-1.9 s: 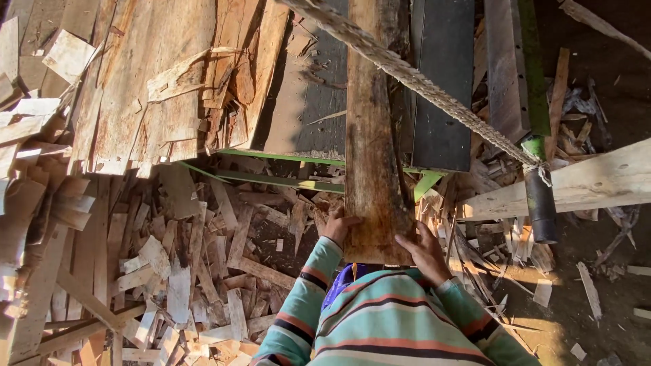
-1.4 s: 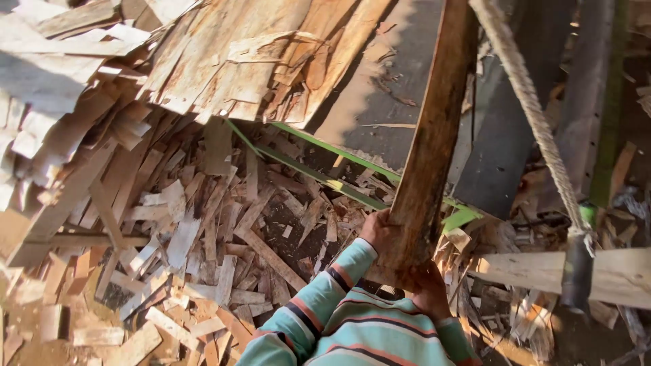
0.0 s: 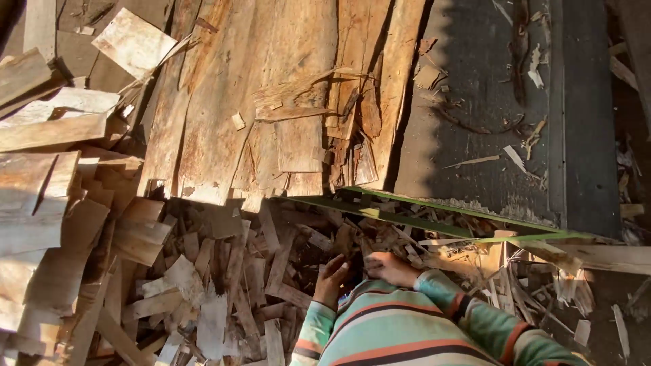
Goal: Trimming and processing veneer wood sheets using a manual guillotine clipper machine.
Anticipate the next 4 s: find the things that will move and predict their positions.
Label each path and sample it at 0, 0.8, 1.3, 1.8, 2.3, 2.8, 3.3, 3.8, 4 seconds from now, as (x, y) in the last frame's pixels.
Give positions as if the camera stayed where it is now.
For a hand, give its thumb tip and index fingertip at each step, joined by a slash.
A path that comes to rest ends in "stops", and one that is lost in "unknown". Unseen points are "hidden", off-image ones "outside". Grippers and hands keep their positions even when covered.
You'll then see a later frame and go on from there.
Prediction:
narrow dark bark strip: (520, 51) (520, 51) (520, 51) (519, 56) (449, 99) hidden hidden hidden hidden
stained slender veneer offcut: hidden hidden hidden hidden hidden hidden (565, 246) (608, 287) outside
left hand: (345, 265)/(343, 255) (449, 165)/(445, 146) (446, 159)/(428, 140) (452, 158)/(429, 135) (442, 164)/(429, 135) (449, 162)/(439, 135) (413, 271)/(406, 254) (393, 288)/(383, 276) (389, 276)/(375, 266)
right hand: (369, 273)/(364, 260) (502, 205)/(507, 190) (508, 114)/(532, 91) (506, 123)/(512, 105) (452, 195)/(453, 183) outside (573, 250)/(615, 245) (650, 314)/(643, 309) outside

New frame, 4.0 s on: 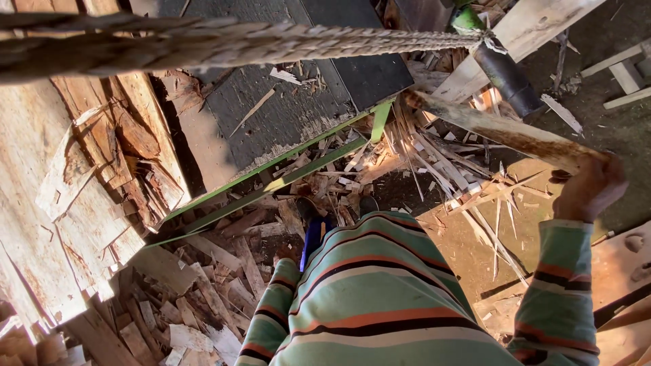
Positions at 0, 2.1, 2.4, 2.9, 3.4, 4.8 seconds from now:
veneer piece with deep U-shaped notch: hidden hidden (398, 62) (391, 98) (422, 82) outside
right hand: (583, 158)/(581, 151) (399, 83)/(405, 95) (416, 145)/(415, 143) (415, 201)/(419, 185) (504, 160)/(500, 141) unknown

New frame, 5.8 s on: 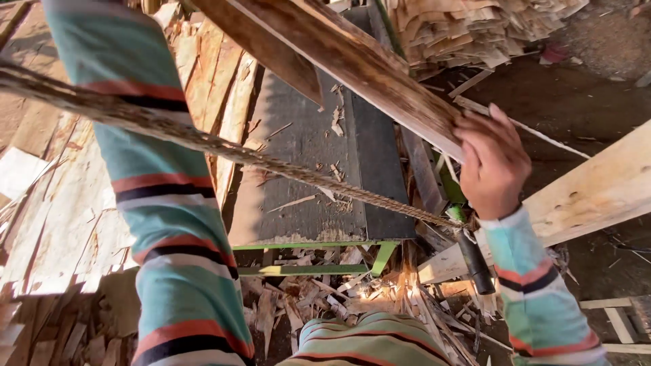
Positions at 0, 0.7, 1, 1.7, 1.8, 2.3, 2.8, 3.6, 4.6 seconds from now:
veneer piece with deep U-shaped notch: (275, 51) (273, 163) (273, 160) (336, 183) (327, 183) (333, 178) (346, 179) (314, 181) (356, 151)
wide veneer sheet with jagged forked end: (356, 66) (206, 152) (206, 152) (230, 179) (232, 181) (229, 181) (243, 146) (231, 175) (231, 175)
long thin pale veneer strip: hidden (170, 147) (170, 147) (170, 147) (170, 147) (224, 143) (229, 116) (12, 209) (112, 216)
narrow orange-tan veneer strip: hidden hidden hidden hidden hidden hidden hidden (37, 241) (65, 237)
left hand: outside (219, 236)/(223, 238) (222, 225)/(229, 223) (268, 269)/(264, 265) (253, 241)/(236, 233) (252, 219)/(239, 211) (246, 206)/(245, 207) (166, 258)/(148, 252) (111, 235)/(120, 233)
right hand: (463, 134)/(461, 130) (438, 253)/(439, 244) (377, 273)/(374, 268) (356, 243)/(355, 244) (357, 243)/(356, 246) (359, 263)/(361, 255) (356, 265)/(356, 258) (293, 249)/(296, 226) (301, 289)/(295, 278)

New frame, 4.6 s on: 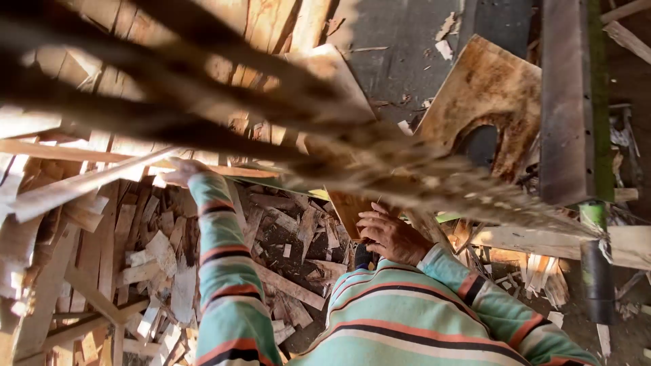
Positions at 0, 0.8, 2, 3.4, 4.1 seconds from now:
green guillotine blade arm with black handle: (576, 107) (576, 107) (576, 107) (576, 107) (536, 121)
veneer piece with deep U-shaped notch: (473, 102) (425, 112) (391, 103) (392, 85) (392, 85)
wide veneer sheet with jagged forked end: (331, 112) (329, 147) (359, 158) (376, 146) (389, 143)
narrow orange-tan veneer strip: (132, 161) (185, 175) stops
left hand: (171, 153)/(178, 150) (302, 170)/(297, 164) (335, 180)/(342, 178) (350, 172)/(348, 171) (360, 165)/(355, 165)
right hand: (369, 250)/(364, 238) (394, 213)/(398, 191) (405, 184)/(423, 170) (593, 260)/(630, 256) (501, 270)/(521, 267)

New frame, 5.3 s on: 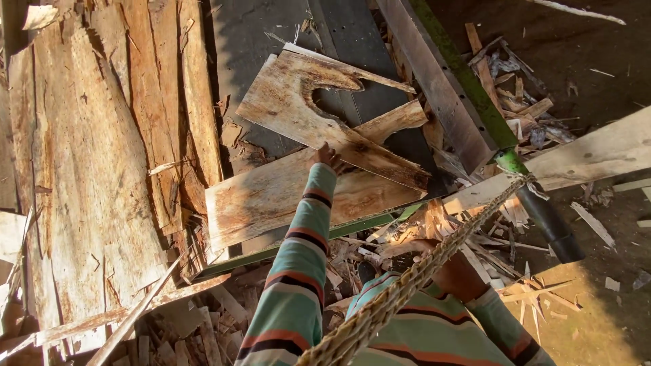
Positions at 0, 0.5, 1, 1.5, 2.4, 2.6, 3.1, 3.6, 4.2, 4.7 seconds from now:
green guillotine blade arm with black handle: (448, 81) (448, 81) (448, 81) (448, 81) (414, 114) (427, 102) (430, 92) (428, 93) (434, 94) (444, 100)
veneer piece with deep U-shaped notch: (300, 117) (298, 111) (239, 78) (274, 167) (287, 179) (251, 183) (196, 195) (62, 206) (124, 205) (124, 205)
wide veneer sheet with jagged forked end: (295, 188) (295, 188) (295, 188) (295, 188) (295, 188) (295, 188) (295, 188) (295, 188) (308, 175) (336, 183)
left hand: (325, 142)/(329, 148) (297, 126)/(297, 134) (248, 95)/(251, 108) (279, 185)/(282, 188) (293, 194)/(294, 199) (245, 202)/(247, 208) (161, 222)/(164, 216) (70, 226)/(68, 219) (250, 243)/(234, 237) (290, 255)/(260, 246)
right hand: (419, 260)/(416, 241) (433, 277)/(431, 263) (414, 271)/(413, 255) (442, 227)/(444, 208) (453, 248)/(464, 230) (475, 231)/(489, 226) (484, 221)/(507, 217) (493, 211)/(515, 197) (488, 214)/(507, 198) (489, 205)/(501, 186)

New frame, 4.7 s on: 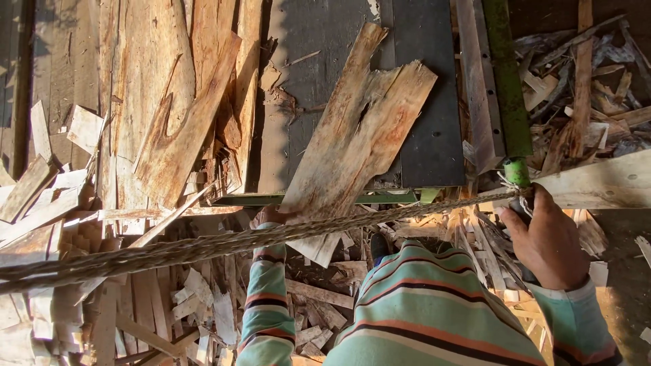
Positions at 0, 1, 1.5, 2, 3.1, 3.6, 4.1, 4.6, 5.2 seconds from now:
green guillotine blade arm with black handle: (493, 81) (487, 68) (475, 70) (494, 57) (476, 69) (476, 79) stops
wide veneer sheet with jagged forked end: (351, 147) (410, 89) (417, 74) (419, 77) (394, 83) (389, 121) (394, 117) (371, 115) (383, 149)
left hand: (301, 205)/(279, 190) (390, 163)/(389, 156) (401, 139)/(399, 134) (400, 138)/(398, 134) (379, 149)/(378, 145) (373, 194)/(373, 191) (371, 193)/(370, 193) (350, 193)/(347, 188) (298, 174)/(292, 171)
right hand: (502, 209)/(525, 193) (494, 224)/(508, 209) (493, 222)/(511, 211) (521, 217)/(542, 197) (488, 224)/(512, 217) (451, 224)/(465, 196) (443, 216)/(441, 208) (494, 242)/(490, 240) (534, 215)/(516, 206)

